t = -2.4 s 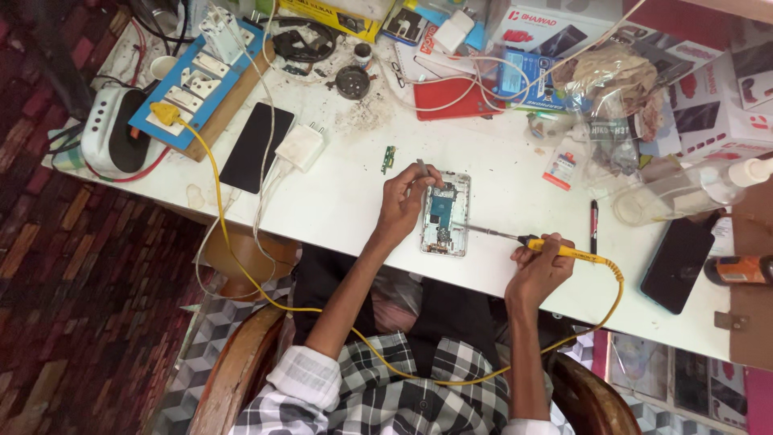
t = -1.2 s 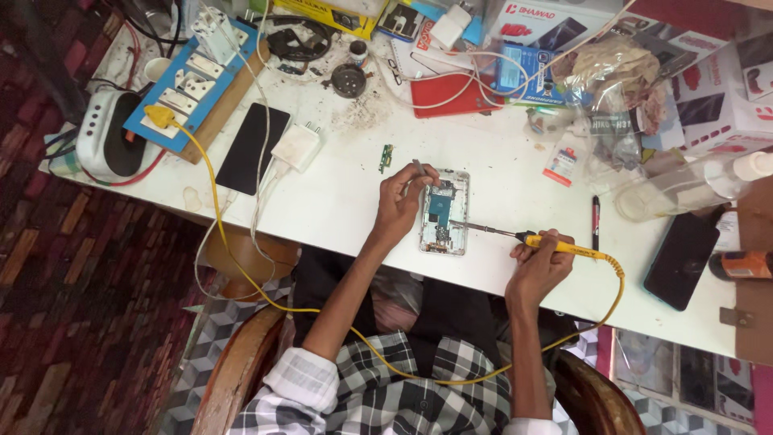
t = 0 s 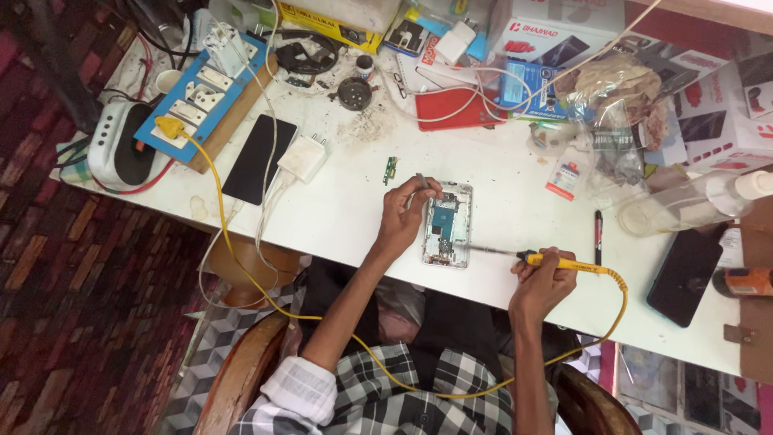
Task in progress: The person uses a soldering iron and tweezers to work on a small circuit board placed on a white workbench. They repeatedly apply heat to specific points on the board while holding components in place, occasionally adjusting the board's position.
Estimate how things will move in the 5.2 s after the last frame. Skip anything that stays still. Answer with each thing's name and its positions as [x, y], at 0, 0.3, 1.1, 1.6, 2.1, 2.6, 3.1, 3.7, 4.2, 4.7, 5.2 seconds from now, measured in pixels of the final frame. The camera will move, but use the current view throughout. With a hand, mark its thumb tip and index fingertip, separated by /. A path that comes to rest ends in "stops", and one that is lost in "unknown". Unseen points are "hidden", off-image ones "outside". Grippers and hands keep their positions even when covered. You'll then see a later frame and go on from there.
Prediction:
yellow soldering iron: [541, 260] [549, 256] [546, 244] stops
right hand: [554, 247]/[542, 257] [569, 248]/[551, 255] [562, 232]/[550, 239] [559, 234]/[549, 240] [557, 236]/[548, 246] [559, 236]/[551, 243] [559, 239]/[549, 248] [559, 238]/[552, 244] [558, 239]/[550, 247] stops

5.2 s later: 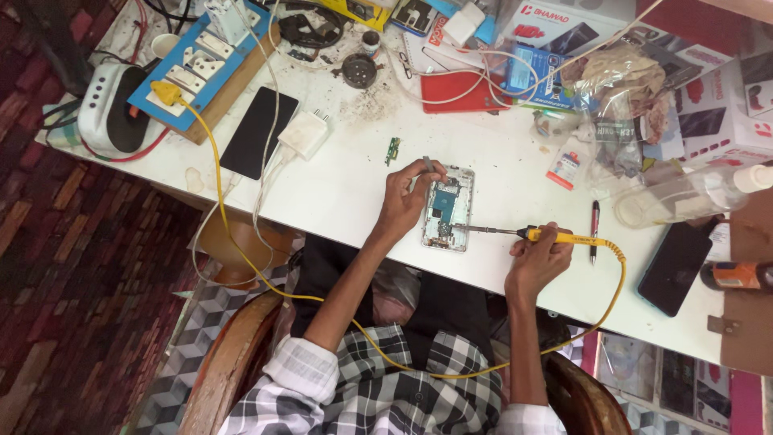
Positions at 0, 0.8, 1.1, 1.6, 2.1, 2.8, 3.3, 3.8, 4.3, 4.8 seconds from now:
yellow soldering iron: [541, 234] [543, 238] [542, 241] [544, 239] [545, 241] [544, 240] [544, 241] [545, 240] [544, 242] [566, 246]
left hand: [434, 177]/[446, 177] [435, 178]/[445, 179] [435, 180]/[444, 180] [437, 179]/[445, 181] [435, 180]/[445, 182] [436, 180]/[446, 181] [435, 176]/[444, 180] [435, 174]/[444, 178] [427, 167]/[435, 164] [461, 167]/[464, 155]
right hand: [555, 225]/[545, 236] [555, 228]/[544, 238] [554, 228]/[544, 239] [556, 228]/[546, 237] [560, 230]/[548, 237] [557, 228]/[546, 239] [557, 228]/[548, 238] [558, 228]/[546, 236] [559, 229]/[548, 238] [585, 236]/[569, 244]

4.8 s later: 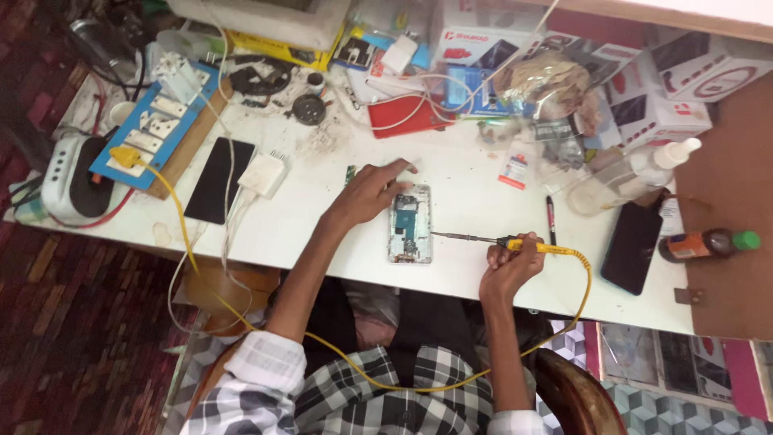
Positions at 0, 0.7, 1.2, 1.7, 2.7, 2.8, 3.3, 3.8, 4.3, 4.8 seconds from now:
yellow soldering iron: [519, 245] [519, 245] [521, 245] [518, 242] [512, 246] [513, 247] [513, 248] [509, 244] [502, 238] [498, 237]
metal tweezers: [389, 182] [368, 178] [352, 174] [390, 201] [393, 205] [393, 204] [390, 208] [387, 177] [374, 198] [385, 209]
left hand: [407, 186]/[409, 175] [386, 197]/[358, 200] [375, 241]/[362, 196] [415, 213]/[384, 224] [410, 218]/[375, 210] [407, 216]/[376, 211] [415, 231]/[380, 212] [389, 190]/[400, 197] [384, 203]/[392, 196] [390, 214]/[401, 208]
right hand: [534, 233]/[522, 243] [532, 232]/[521, 242] [534, 232]/[522, 241] [532, 231]/[520, 239] [528, 235]/[518, 244] [528, 236]/[517, 245] [527, 236]/[515, 245] [525, 233]/[513, 245] [515, 227]/[504, 238] [511, 225]/[503, 238]

